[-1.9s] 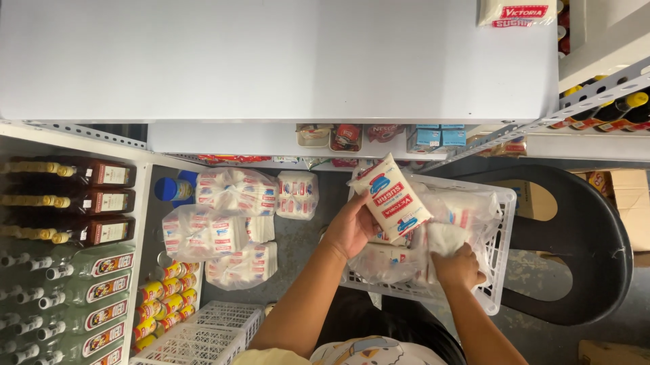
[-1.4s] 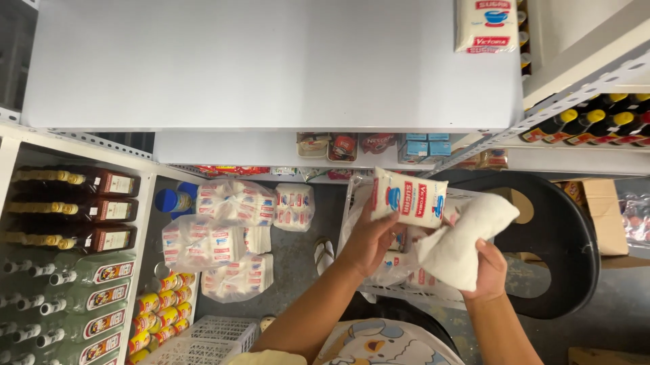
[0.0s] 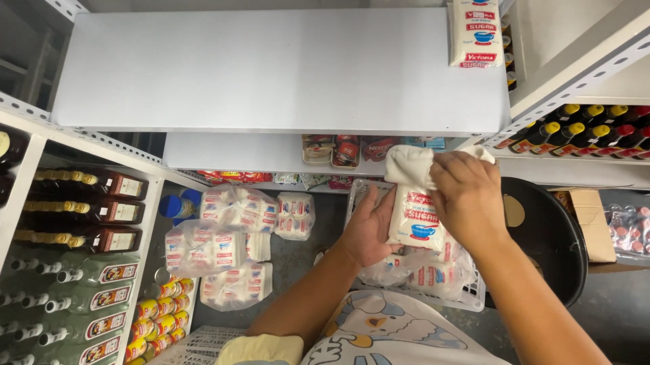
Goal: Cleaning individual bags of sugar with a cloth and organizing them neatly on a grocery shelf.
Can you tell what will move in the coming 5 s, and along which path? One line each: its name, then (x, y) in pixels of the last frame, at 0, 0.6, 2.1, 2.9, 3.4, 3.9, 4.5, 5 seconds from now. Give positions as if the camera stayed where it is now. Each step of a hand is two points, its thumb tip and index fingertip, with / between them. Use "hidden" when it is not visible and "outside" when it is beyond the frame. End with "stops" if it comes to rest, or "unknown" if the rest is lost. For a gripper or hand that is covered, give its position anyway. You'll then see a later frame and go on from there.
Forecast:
white cloth: (421, 165) (410, 215) (468, 245) (431, 144) (408, 193) (394, 237) (440, 252) (434, 250)
Victoria sugar bag: (418, 216) (408, 185) (411, 212) (408, 199) (407, 180) (405, 191) (376, 190) (384, 193)
left hand: (369, 183)/(414, 180) (348, 177)/(398, 167) (402, 195)/(405, 173) (382, 175)/(423, 171) (380, 180)/(410, 178) (376, 174)/(422, 168) (351, 180)/(385, 169) (363, 185)/(389, 175)
right hand: (435, 189)/(433, 166) (416, 243)/(408, 215) (484, 221)/(451, 197) (444, 164)/(451, 145) (409, 212)/(400, 191) (406, 268)/(400, 238) (448, 244)/(446, 233) (441, 246)/(452, 235)

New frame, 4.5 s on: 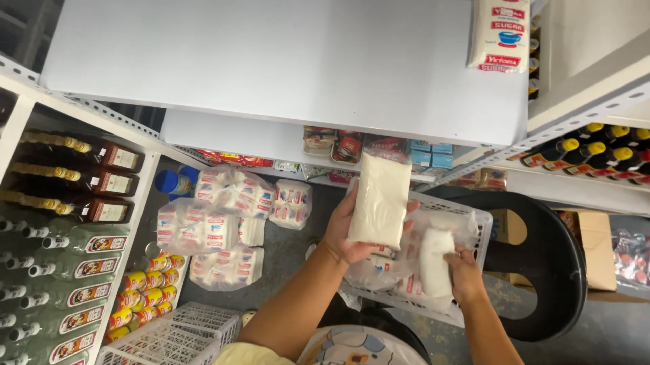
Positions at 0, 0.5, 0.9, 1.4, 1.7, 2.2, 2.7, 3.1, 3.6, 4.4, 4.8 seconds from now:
white cloth: (437, 262) (430, 258) hidden hidden hidden hidden hidden hidden hidden hidden (451, 261)
Victoria sugar bag: (380, 198) (385, 205) (426, 188) (482, 83) (497, 46) (506, 14) (505, 13) (499, 17) (502, 15) (518, 36) (518, 36)
left hand: (354, 181)/(392, 174) (366, 187)/(396, 180) (405, 168)/(412, 149) (468, 83)/(470, 59) (497, 48)/(487, 14) (504, 11)/outside (504, 6)/outside (501, 9)/outside (501, 10)/outside (479, 80)/(472, 57) (452, 152)/(459, 133)
right hand: (446, 254)/(446, 243) (438, 254)/(451, 244) (425, 218)/(449, 177) (518, 92)/(523, 63) (530, 56)/(540, 35) (543, 15)/(552, 3) (541, 11)/(546, 4) (537, 16)/(540, 6) (539, 17)/(540, 10) (506, 94)/(525, 63) (461, 174)/(467, 143)

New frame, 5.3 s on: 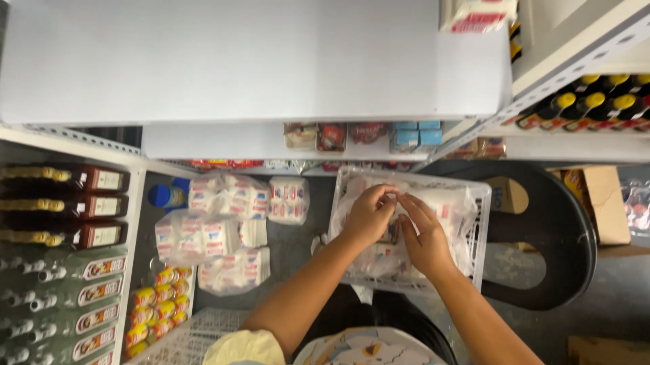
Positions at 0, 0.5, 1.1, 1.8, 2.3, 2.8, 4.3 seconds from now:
white cloth: (424, 240) (421, 242) (422, 232) (436, 244) (450, 242) (438, 269) (466, 251)
Victoria sugar bag: (374, 231) (372, 233) (375, 229) (394, 238) (406, 259) (406, 241) (400, 245)
left hand: (393, 203)/(397, 192) (366, 233)/(369, 228) (370, 229)/(357, 226) (387, 248)/(388, 236) (379, 265)/(390, 243) (378, 255)/(399, 232) (379, 218)/(410, 220)
right hand: (404, 218)/(400, 195) (409, 251)/(428, 231) (420, 248)/(421, 233) (441, 242)/(436, 227) (457, 240)/(444, 228) (457, 247)/(431, 234) (483, 231)/(456, 208)

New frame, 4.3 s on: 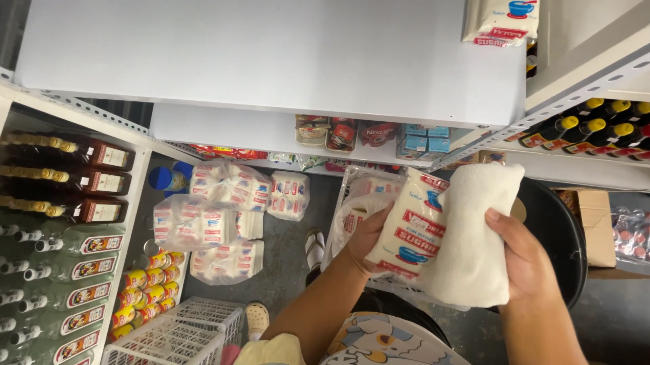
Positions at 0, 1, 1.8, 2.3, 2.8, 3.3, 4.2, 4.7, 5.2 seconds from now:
white cloth: (475, 235) (416, 209) (475, 248) (456, 248) (452, 246) (441, 242) (413, 188) (392, 226) (436, 233)
Victoria sugar bag: (414, 225) (413, 186) (409, 196) (423, 215) (421, 212) (403, 208) (401, 194) (405, 190) (379, 191)
left hand: (391, 204)/(421, 208) (373, 184)/(414, 187) (393, 188)/(431, 186) (419, 211)/(417, 177) (413, 211)/(409, 174) (379, 189)/(409, 194) (369, 179)/(408, 172) (368, 177)/(418, 170) (351, 170)/(388, 158)
right hand: (492, 218)/(466, 199) (409, 242)/(402, 205) (491, 219)/(461, 203) (479, 227)/(449, 218) (469, 224)/(446, 216) (473, 223)/(443, 209) (405, 212)/(396, 182) (388, 255)/(381, 223) (449, 227)/(443, 216)

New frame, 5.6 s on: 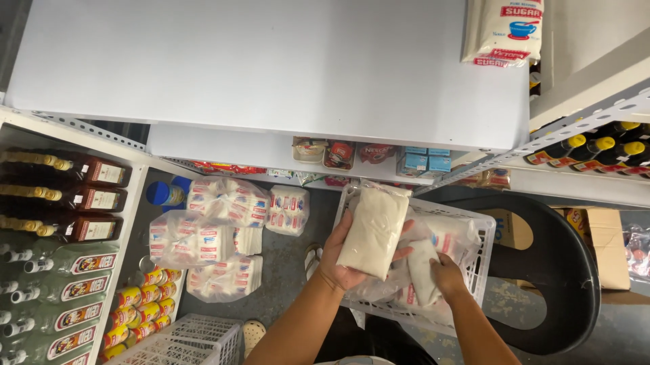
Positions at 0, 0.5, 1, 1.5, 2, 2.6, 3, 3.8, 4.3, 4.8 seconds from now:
white cloth: (424, 270) (428, 265) (441, 280) stops
Victoria sugar bag: (374, 231) (380, 227) (423, 220) (452, 162) (511, 44) outside outside (512, 6) (508, 4) outside
left hand: (345, 208)/(387, 198) (352, 209)/(387, 198) (415, 219)/(406, 190) (452, 169)/(440, 124) (513, 38)/outside outside outside outside outside outside
right hand: (430, 258)/(427, 254) (443, 244)/(448, 231) (425, 219)/(418, 198) (471, 153)/(458, 133) (542, 24)/(559, 2) outside outside outside outside outside

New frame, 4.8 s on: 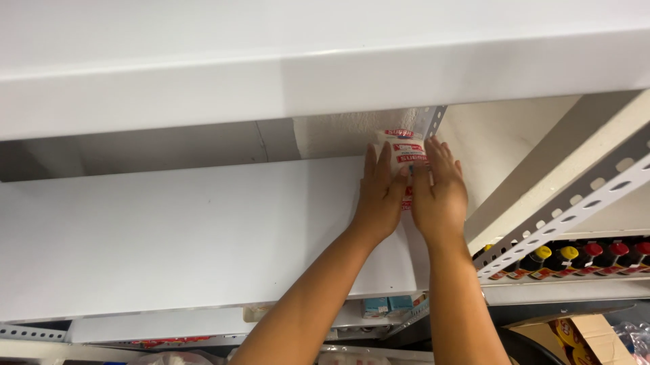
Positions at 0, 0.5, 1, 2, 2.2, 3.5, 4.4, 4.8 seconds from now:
Victoria sugar bag: (406, 164) (422, 178) (422, 178) hidden hidden hidden hidden hidden
left hand: (403, 170)/(385, 144) (397, 292)/(393, 245) outside outside outside outside outside outside
right hand: (422, 163)/(427, 141) (412, 299)/(409, 258) outside outside outside outside outside outside

